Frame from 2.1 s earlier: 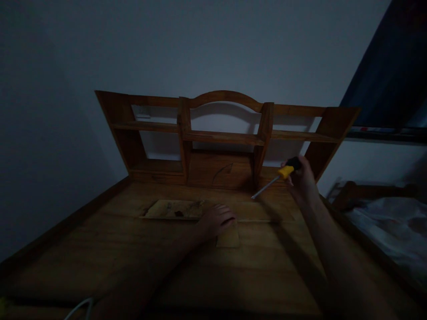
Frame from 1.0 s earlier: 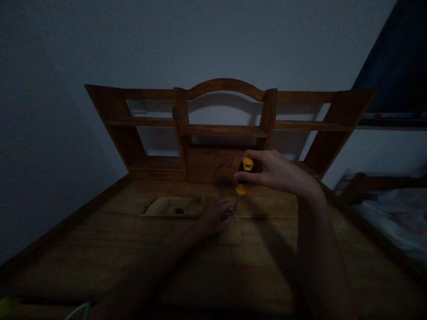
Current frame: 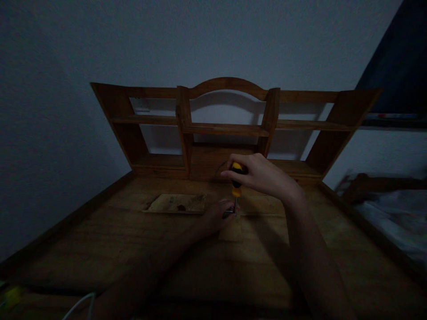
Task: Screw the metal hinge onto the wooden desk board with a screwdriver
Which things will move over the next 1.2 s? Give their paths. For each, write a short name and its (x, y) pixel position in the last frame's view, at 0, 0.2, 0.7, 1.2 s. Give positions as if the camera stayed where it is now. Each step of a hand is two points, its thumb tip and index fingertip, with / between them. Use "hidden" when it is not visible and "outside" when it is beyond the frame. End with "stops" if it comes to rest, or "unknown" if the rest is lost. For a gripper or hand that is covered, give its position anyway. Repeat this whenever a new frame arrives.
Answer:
left hand: (235, 215)/(238, 212) (226, 203)/(228, 202) (224, 230)/(222, 231) (227, 229)/(221, 229)
right hand: (226, 174)/(231, 174) (229, 174)/(234, 173) (230, 172)/(237, 172) (234, 168)/(239, 169)

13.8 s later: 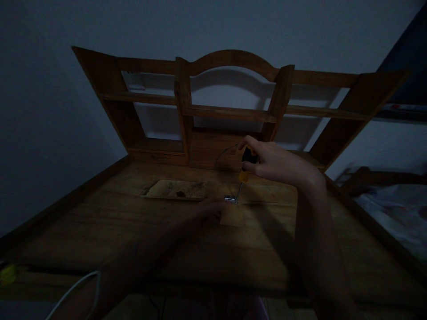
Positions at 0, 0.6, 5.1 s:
right hand: (245, 164)/(241, 154) (242, 156)/(244, 154) (246, 156)/(252, 155)

